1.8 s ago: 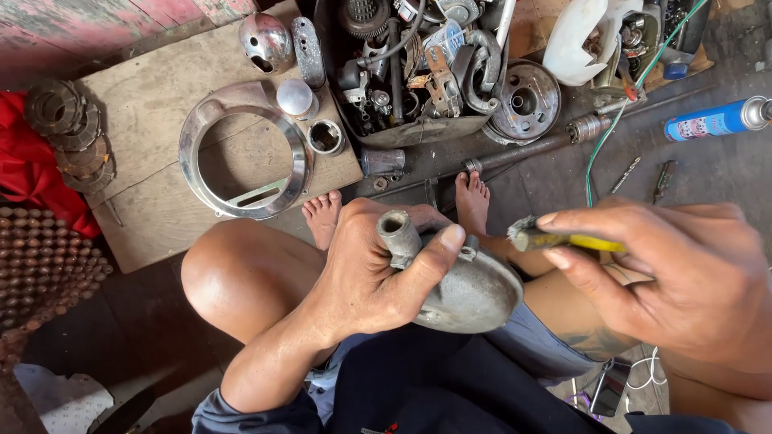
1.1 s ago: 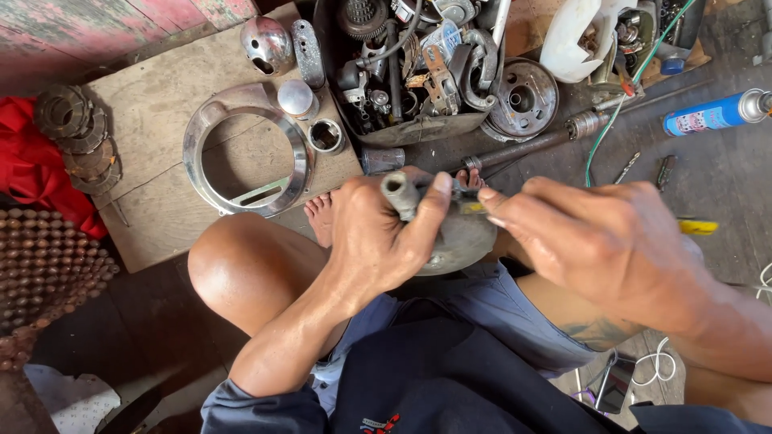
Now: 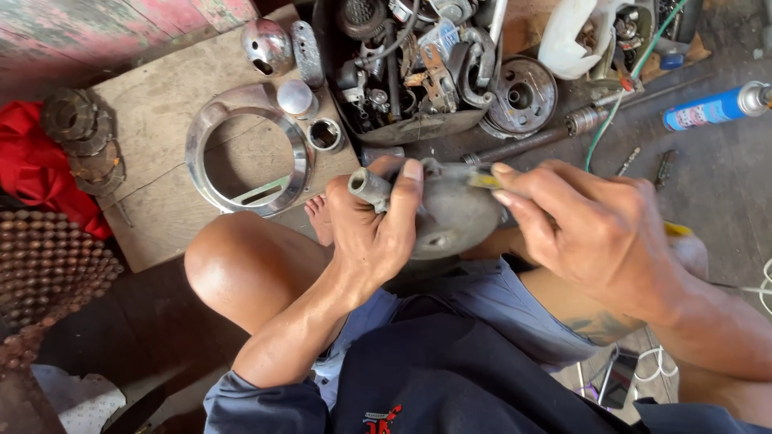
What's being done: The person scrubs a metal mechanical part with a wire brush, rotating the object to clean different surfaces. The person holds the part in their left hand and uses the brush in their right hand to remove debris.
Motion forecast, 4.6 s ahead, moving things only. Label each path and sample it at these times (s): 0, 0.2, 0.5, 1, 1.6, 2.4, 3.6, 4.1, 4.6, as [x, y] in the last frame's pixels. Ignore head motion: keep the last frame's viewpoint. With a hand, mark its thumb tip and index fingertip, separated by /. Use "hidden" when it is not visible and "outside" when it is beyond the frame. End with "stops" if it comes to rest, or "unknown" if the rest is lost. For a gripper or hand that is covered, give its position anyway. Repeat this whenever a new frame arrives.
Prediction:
gray cast metal engine cover: [444, 215] [433, 204] [453, 209] [452, 203] [442, 202] [452, 210] [455, 223] [463, 221] [453, 220]
yellow-handled wire brush: [561, 201] [567, 202] [573, 203] [587, 198] [574, 193] [584, 204] [553, 213] [560, 210] [556, 206]
left hand: [412, 163]/[398, 213] [382, 160]/[407, 179] [395, 166]/[407, 204] [377, 165]/[381, 197] [395, 183]/[406, 197] [415, 188]/[429, 191] [420, 192]/[426, 210] [427, 187]/[435, 205] [418, 184]/[427, 202]
right hand: [512, 189]/[512, 182] [528, 200]/[539, 198] [524, 190]/[533, 187] [536, 180]/[550, 181] [518, 182]/[528, 188] [537, 186]/[523, 188] [490, 193]/[487, 211] [498, 190]/[498, 208] [495, 183]/[492, 202]

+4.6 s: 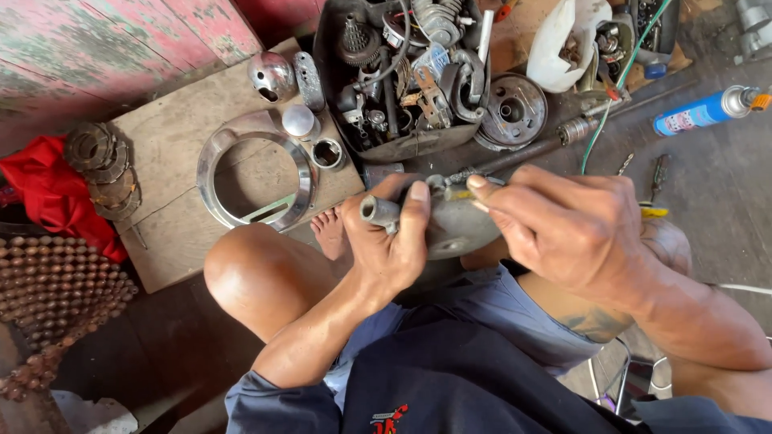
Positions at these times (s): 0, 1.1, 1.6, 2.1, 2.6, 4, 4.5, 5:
gray cast metal engine cover: [451, 219] [463, 234] [433, 204] [446, 193] [491, 214] [435, 174] [442, 168] [446, 175]
yellow-handled wire brush: [545, 203] [550, 202] [568, 185] [574, 187] [575, 212] [540, 205] [547, 193] [553, 187]
left hand: [417, 186]/[426, 204] [435, 203]/[446, 211] [347, 176]/[334, 154] [359, 184]/[377, 168] [515, 281]/[505, 177] [464, 208]/[450, 184] [467, 204]/[441, 177] [467, 213]/[439, 207]
right hand: [488, 184]/[486, 201] [498, 193]/[501, 195] [541, 231]/[557, 105] [516, 209]/[526, 168] [523, 230]/[529, 205] [522, 195]/[501, 181] [517, 172]/[516, 181] [519, 187]/[511, 186]

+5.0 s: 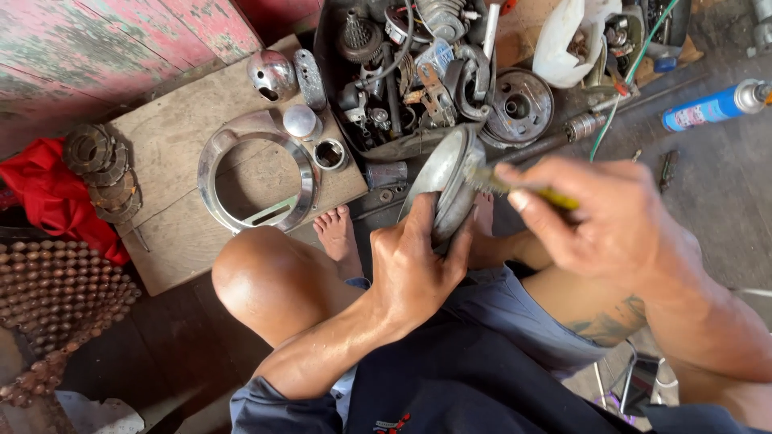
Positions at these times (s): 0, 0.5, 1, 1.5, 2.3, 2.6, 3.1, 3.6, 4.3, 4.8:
gray cast metal engine cover: [444, 183] [448, 180] [449, 180] [451, 182] [448, 179] [445, 182] [445, 178] [441, 178] [440, 177] [468, 191]
yellow-handled wire brush: [555, 198] [558, 199] [562, 204] [539, 225] [527, 233] [544, 203] [558, 196] [520, 237] [538, 210] [552, 187]
left hand: [466, 223]/[437, 217] [467, 210]/[440, 184] [466, 212]/[438, 204] [469, 217]/[440, 209] [464, 217]/[442, 200] [464, 216]/[442, 199] [467, 214]/[444, 192] [458, 220]/[438, 189] [462, 213]/[438, 196] [485, 233]/[473, 211]
right hand: [520, 197]/[512, 196] [526, 184]/[531, 189] [532, 193]/[531, 193] [505, 201]/[505, 204] [496, 219]/[494, 217] [519, 186]/[508, 180] [537, 180]/[536, 180] [489, 242]/[475, 228] [502, 191]/[511, 205] [500, 209]/[510, 165]

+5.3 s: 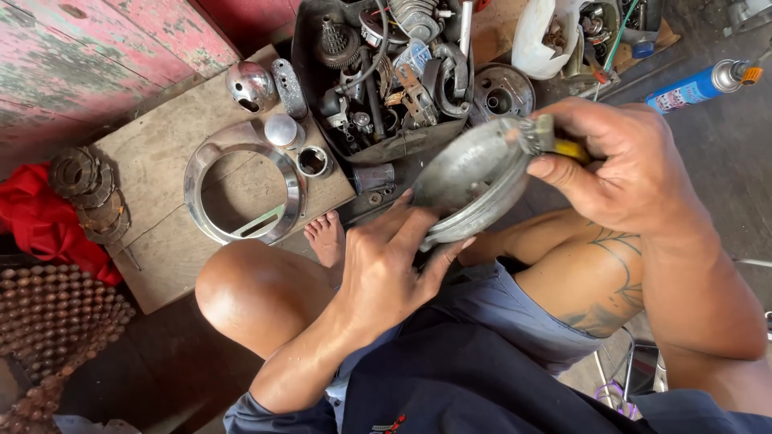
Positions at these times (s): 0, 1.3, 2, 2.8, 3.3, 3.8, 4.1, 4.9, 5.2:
gray cast metal engine cover: [470, 181] [423, 165] [428, 170] [423, 191] [432, 195] [426, 184] [410, 176] [447, 201] [444, 198]
yellow-handled wire brush: [567, 148] [511, 237] [520, 223] [527, 211] [521, 221] [541, 221] [532, 234] [541, 246] [540, 237]
left hand: [465, 237]/[431, 231] [435, 228]/[421, 221] [448, 222]/[424, 223] [455, 231]/[415, 252] [458, 239]/[420, 252] [455, 236]/[432, 225] [438, 219]/[422, 222] [464, 261]/[435, 253] [460, 255]/[436, 246]
right hand: [523, 163]/[525, 132] [463, 226]/[467, 226] [484, 223]/[473, 211] [484, 197]/[482, 195] [469, 208]/[494, 223] [496, 215]/[499, 211] [490, 230]/[485, 221] [481, 236]/[500, 242] [483, 226]/[512, 241]

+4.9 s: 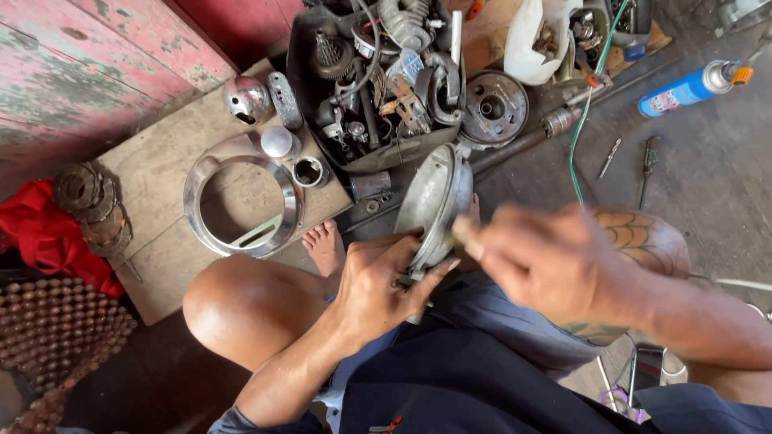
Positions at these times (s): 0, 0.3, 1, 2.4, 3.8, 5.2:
gray cast metal engine cover: [434, 210] [430, 207] [454, 229] [449, 239] [445, 247] [417, 185]
yellow-handled wire brush: [525, 253] [523, 244] [536, 168] [566, 222] [563, 223] [522, 237]
left hand: [451, 269]/[423, 262] [447, 263]/[424, 254] [453, 298]/[430, 284] [466, 267]/[441, 248] [460, 279]/[428, 271] [442, 231]/[421, 201]
right hand: [466, 244]/[485, 250] [467, 234]/[496, 249] [515, 203]/[476, 154] [488, 223]/[484, 229] [507, 237]/[512, 235] [485, 242]/[493, 236]

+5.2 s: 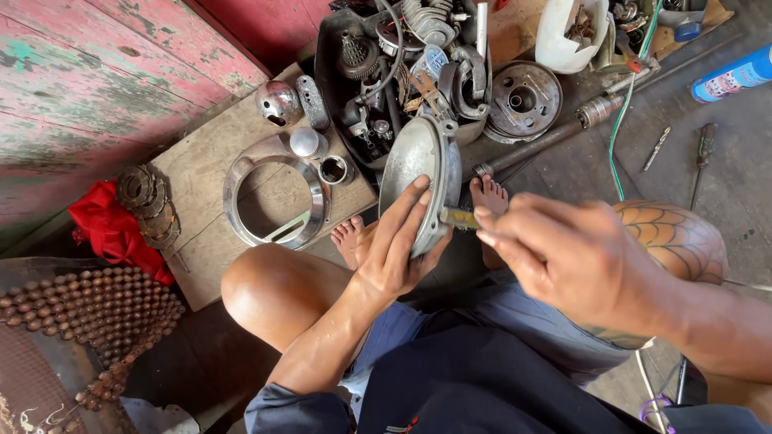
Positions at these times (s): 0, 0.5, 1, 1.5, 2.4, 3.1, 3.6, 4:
gray cast metal engine cover: [422, 181] [433, 182] [436, 181] [437, 188] [443, 199] [457, 215] [448, 211] [447, 220]
yellow-handled wire brush: [525, 231] [521, 223] [520, 219] [530, 221] [539, 245] [591, 176] [580, 163] [580, 177]
left hand: [449, 226]/[425, 196] [457, 213]/[429, 189] [461, 210]/[431, 189] [455, 227]/[430, 210] [456, 265]/[439, 229] [476, 256]/[438, 230] [466, 242]/[429, 225] [465, 251]/[436, 223]
right hand: [487, 236]/[496, 231] [488, 215]/[489, 210] [487, 215]/[490, 210] [487, 231]/[489, 232] [499, 264]/[501, 268] [545, 182]/[546, 167] [540, 169]/[542, 155] [525, 176]/[528, 173]

